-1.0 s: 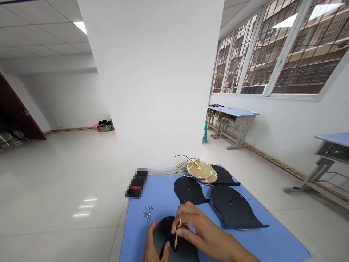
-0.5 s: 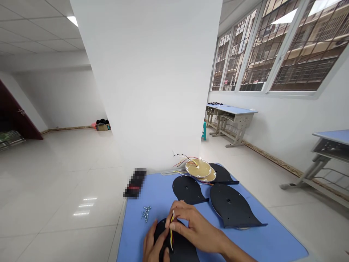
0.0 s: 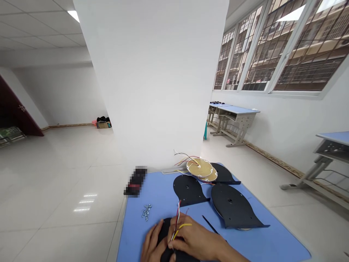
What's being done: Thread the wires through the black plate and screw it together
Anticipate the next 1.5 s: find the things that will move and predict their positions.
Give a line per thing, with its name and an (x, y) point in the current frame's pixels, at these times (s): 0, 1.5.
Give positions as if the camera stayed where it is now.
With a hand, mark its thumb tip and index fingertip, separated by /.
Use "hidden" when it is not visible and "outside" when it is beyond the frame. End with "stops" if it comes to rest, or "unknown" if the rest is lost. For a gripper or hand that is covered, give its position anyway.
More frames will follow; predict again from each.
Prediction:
bundle of yellow, white and red wires: (177, 226) (184, 223)
right hand: (167, 245)/(170, 253) (179, 248)/(174, 232)

